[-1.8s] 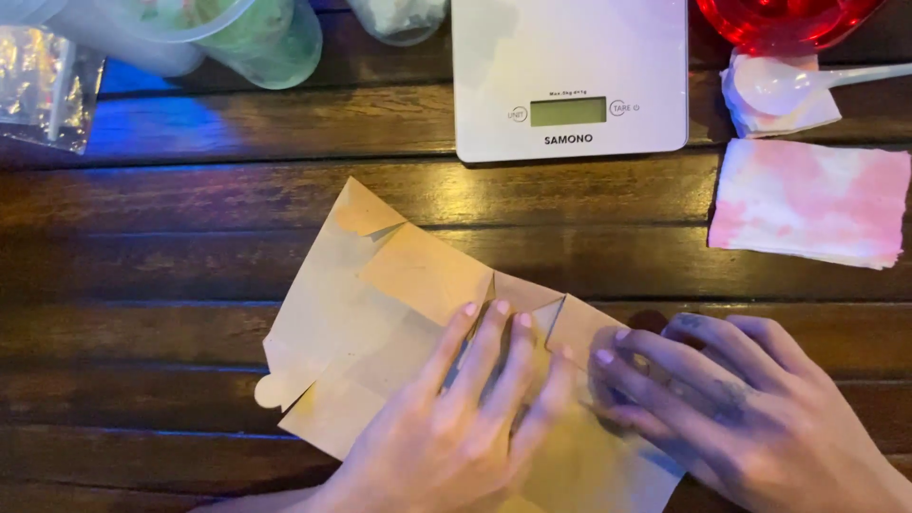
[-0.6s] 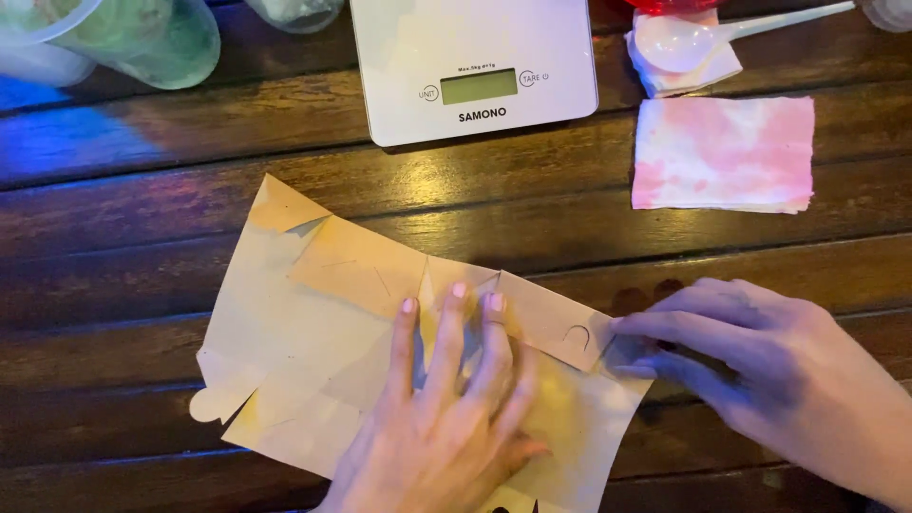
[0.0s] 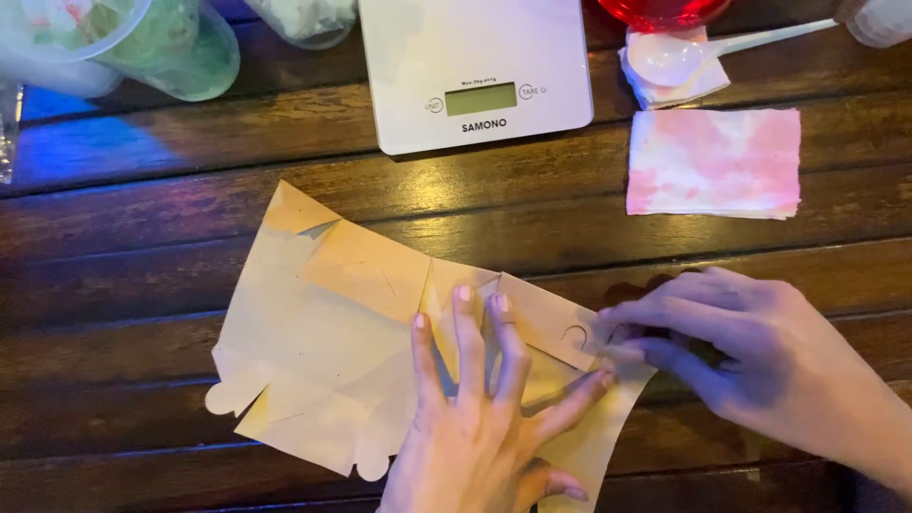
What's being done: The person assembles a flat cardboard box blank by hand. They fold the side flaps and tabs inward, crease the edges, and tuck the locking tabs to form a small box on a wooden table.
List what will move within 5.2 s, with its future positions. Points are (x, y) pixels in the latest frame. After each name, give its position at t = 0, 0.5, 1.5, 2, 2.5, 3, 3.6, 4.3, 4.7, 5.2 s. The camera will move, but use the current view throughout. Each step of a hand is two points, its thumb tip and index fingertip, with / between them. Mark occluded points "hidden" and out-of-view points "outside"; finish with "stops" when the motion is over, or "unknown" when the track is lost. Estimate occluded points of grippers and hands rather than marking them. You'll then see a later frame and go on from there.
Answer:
left hand: (585, 495)/(621, 367) (579, 484)/(595, 373) (577, 481)/(620, 378) (575, 481)/(603, 364) (579, 480)/(605, 362) (578, 481)/(609, 364) (580, 481)/(592, 362) (578, 480)/(608, 365) stops
right hand: (630, 351)/(600, 317) (550, 423)/(517, 283) (646, 492)/(635, 341) (627, 491)/(599, 304) (594, 462)/(561, 296) outside/(640, 345) (546, 440)/(510, 278) outside/(638, 351) outside/(579, 313) (577, 452)/(553, 299)

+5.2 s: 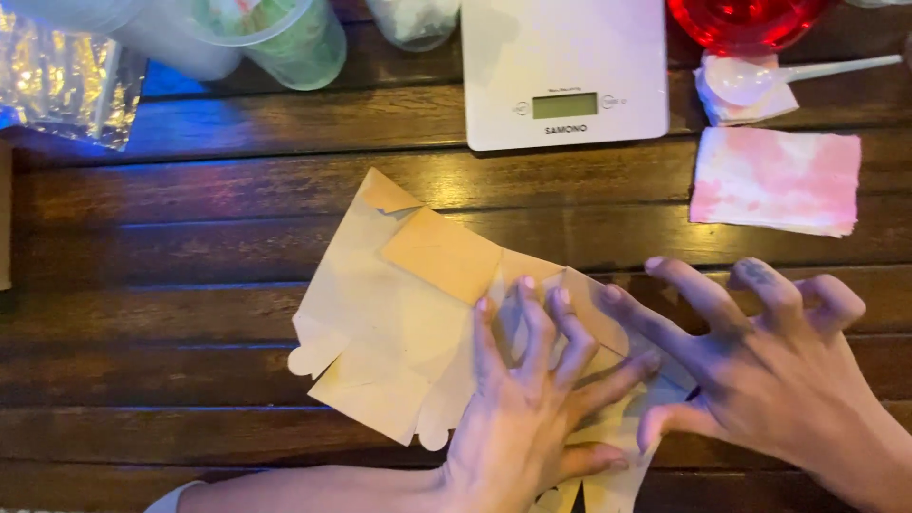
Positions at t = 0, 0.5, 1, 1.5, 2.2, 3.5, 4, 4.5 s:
flat brown cardboard box blank: (499, 349) (496, 352) (496, 344) (492, 348) (488, 373) (589, 405) (657, 382) (687, 397)
left hand: (630, 471)/(663, 355) (627, 470)/(665, 356) (629, 470)/(645, 356) (627, 462)/(656, 350) (635, 408)/(632, 298) (491, 317)/(443, 329) (502, 500)/(461, 476) outside/(477, 496)
right hand: (631, 441)/(615, 296) (698, 507)/(695, 348) (614, 422)/(586, 280) (667, 457)/(653, 323) outside/(665, 453) outside/(668, 488) (802, 398)/(776, 324) outside

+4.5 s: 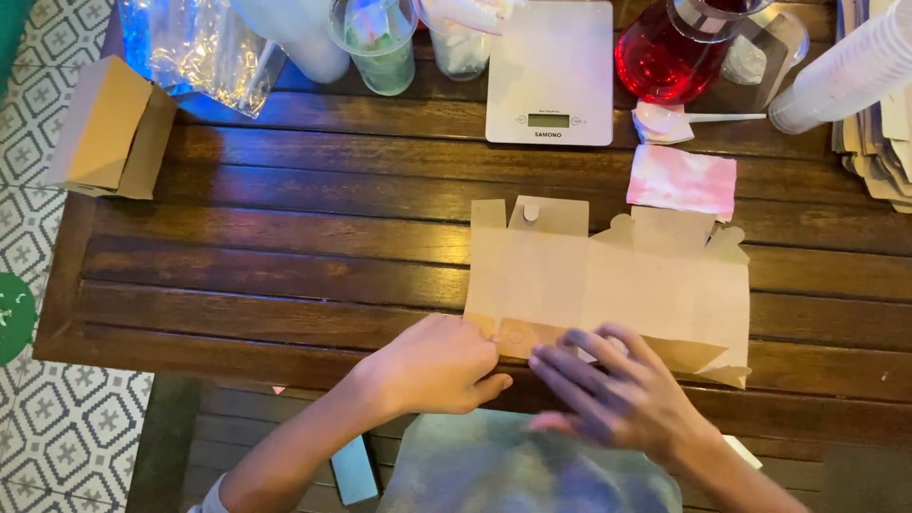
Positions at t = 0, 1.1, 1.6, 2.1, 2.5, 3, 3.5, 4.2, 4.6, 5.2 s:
flat brown cardboard box blank: (608, 292) (587, 253) (590, 265) (588, 267) (594, 266) (605, 264) (613, 281) stops
left hand: (506, 380)/(465, 374) (479, 221)/(484, 189) (480, 243)/(465, 246) (490, 248)/(473, 237) (493, 245)/(494, 223) (485, 226)/(467, 233) (525, 227)/(520, 196) (531, 219)/(530, 221) (526, 217)/(528, 215) (522, 245)/(524, 242)
right hand: (524, 425)/(536, 360) (495, 320)/(473, 296) (499, 336)/(477, 295) (490, 309)/(495, 254) (493, 313)/(499, 264) (498, 306)/(497, 249) (503, 318)/(510, 272) (503, 322)/(513, 282) (502, 321)/(510, 280) (504, 314)/(513, 285)

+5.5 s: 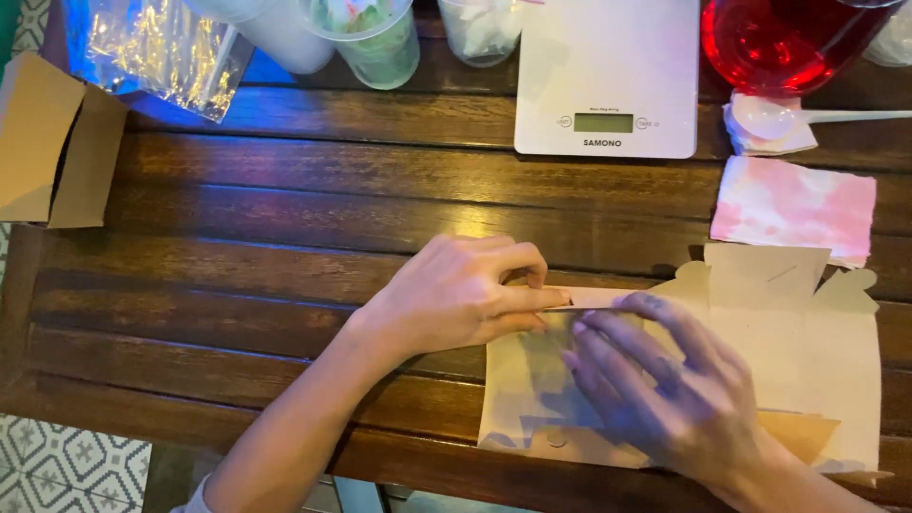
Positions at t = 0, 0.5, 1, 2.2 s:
left hand: (545, 323)/(561, 303) (554, 316)/(542, 303) (565, 297)/(546, 307) (523, 310)/(552, 278)
right hand: (567, 351)/(579, 345) (579, 335)/(579, 329) (599, 327)/(586, 315) (582, 339)/(575, 316)

